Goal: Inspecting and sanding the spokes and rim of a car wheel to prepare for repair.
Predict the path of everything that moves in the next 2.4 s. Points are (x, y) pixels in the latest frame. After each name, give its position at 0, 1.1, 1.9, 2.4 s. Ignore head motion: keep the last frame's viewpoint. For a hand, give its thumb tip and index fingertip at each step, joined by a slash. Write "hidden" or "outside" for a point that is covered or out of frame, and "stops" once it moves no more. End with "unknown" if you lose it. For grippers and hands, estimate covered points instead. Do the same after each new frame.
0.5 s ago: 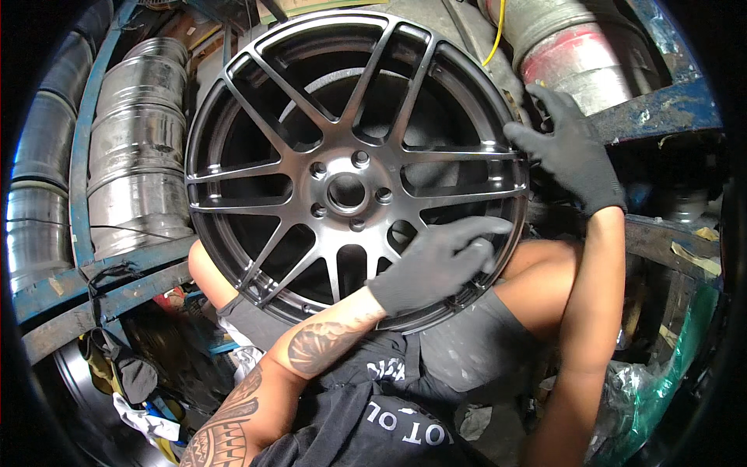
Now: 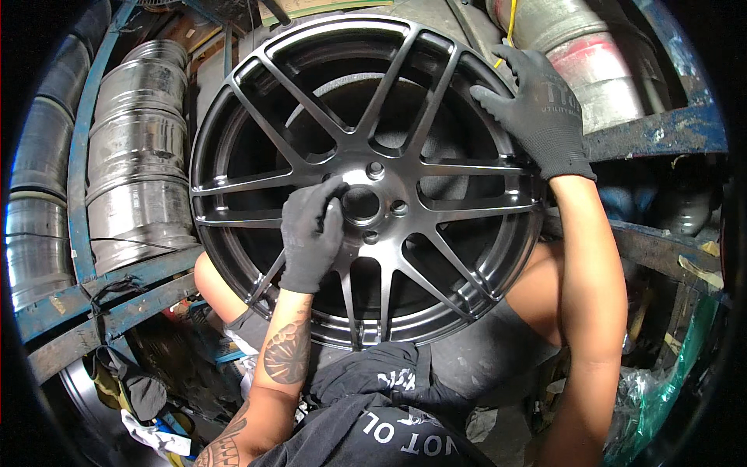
dark gray multi-spoke alloy wheel: (362, 203) (356, 200) (361, 202) (378, 202)
left hand: (336, 205)/(339, 182) (462, 103)/(481, 97) (271, 59)/(253, 45) (322, 65)/(309, 17)
right hand: (482, 89)/(501, 47) (517, 53)/(517, 28) (478, 95)/(489, 61) (500, 72)/(509, 54)

